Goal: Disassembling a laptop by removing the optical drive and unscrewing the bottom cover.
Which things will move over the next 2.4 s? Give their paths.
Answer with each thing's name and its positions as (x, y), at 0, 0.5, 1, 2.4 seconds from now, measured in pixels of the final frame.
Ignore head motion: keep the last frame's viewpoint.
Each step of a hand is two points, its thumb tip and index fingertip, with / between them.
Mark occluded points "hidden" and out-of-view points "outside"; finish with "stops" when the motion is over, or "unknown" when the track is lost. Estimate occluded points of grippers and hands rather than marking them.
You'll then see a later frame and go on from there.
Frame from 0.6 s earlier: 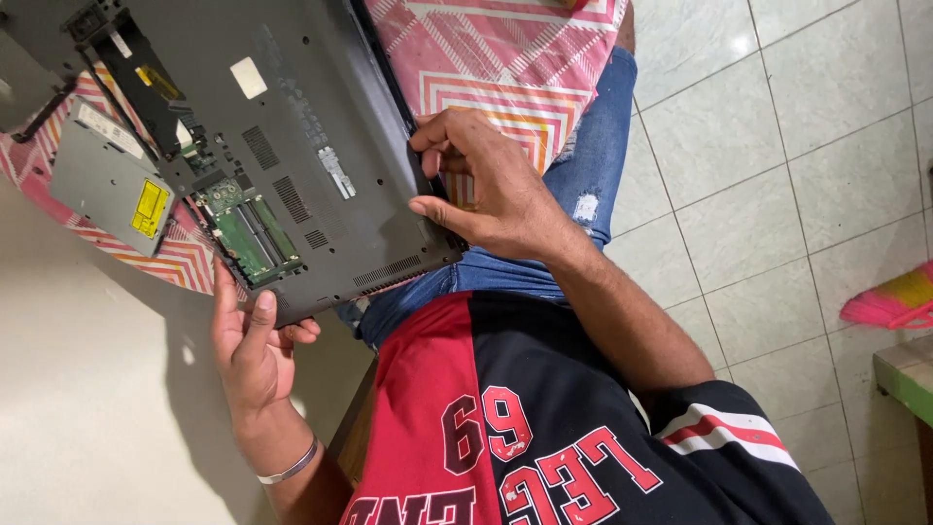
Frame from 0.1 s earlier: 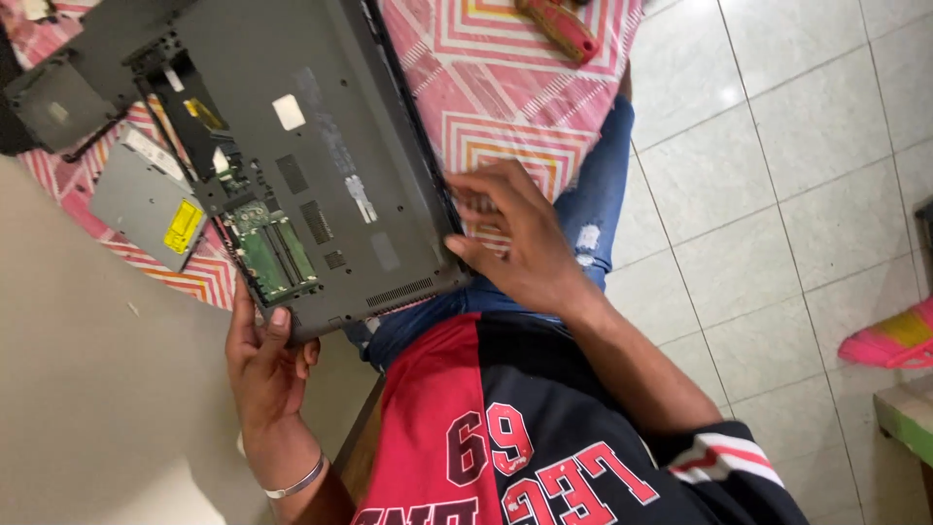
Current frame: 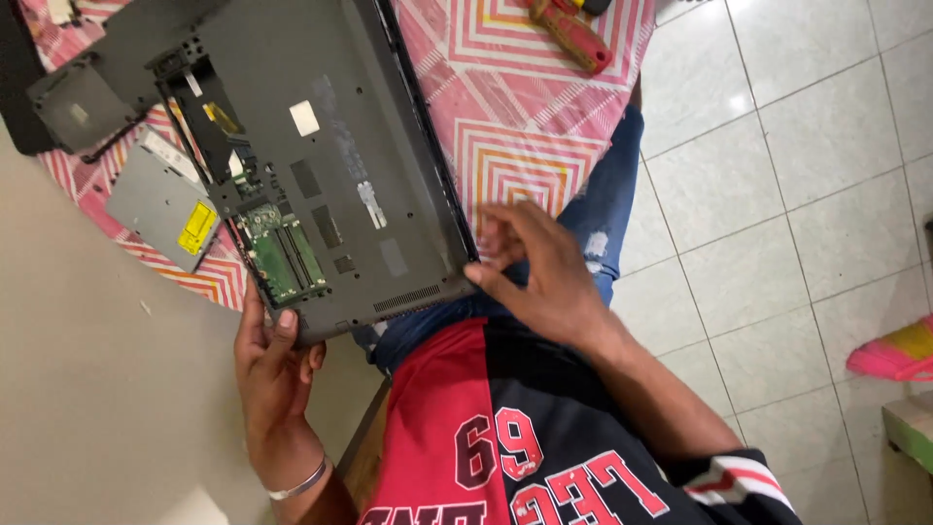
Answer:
dark gray laptop: (324, 172) (328, 180) (333, 178) (318, 214)
left hand: (285, 318)/(256, 274) (285, 321)/(248, 272) (291, 319)/(268, 277) (306, 344)/(254, 311)
right hand: (465, 271)/(475, 211) (448, 316)/(467, 270) (465, 308)/(469, 258) (375, 117)/(388, 43)

